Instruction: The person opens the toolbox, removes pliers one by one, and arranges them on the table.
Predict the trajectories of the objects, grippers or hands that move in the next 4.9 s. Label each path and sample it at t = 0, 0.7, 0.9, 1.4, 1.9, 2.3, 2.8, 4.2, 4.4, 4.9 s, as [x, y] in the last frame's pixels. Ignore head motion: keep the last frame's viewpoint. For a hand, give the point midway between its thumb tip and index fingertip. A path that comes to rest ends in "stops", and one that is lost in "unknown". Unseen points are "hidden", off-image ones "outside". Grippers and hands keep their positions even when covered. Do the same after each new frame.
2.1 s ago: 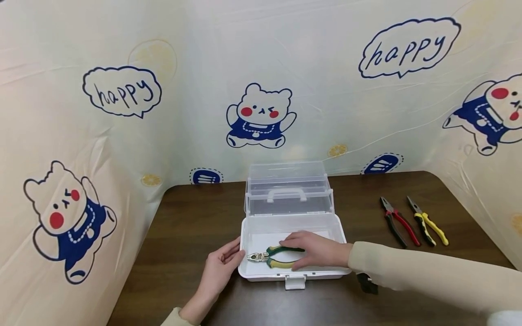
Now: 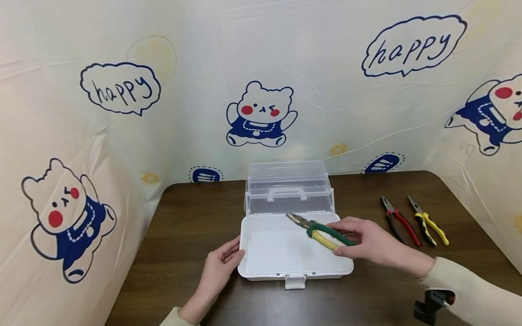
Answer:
green and yellow pliers: [319, 232] [369, 212] [376, 211] [373, 218] [371, 216] [373, 218] [373, 219] hidden hidden hidden
left hand: [236, 244] [236, 245] [236, 245] [236, 244] [236, 244] [236, 244] [237, 244] [233, 201] [237, 199] [237, 196]
right hand: [324, 239] [370, 222] [375, 221] [374, 227] [369, 232] [370, 236] [370, 235] [325, 185] stops

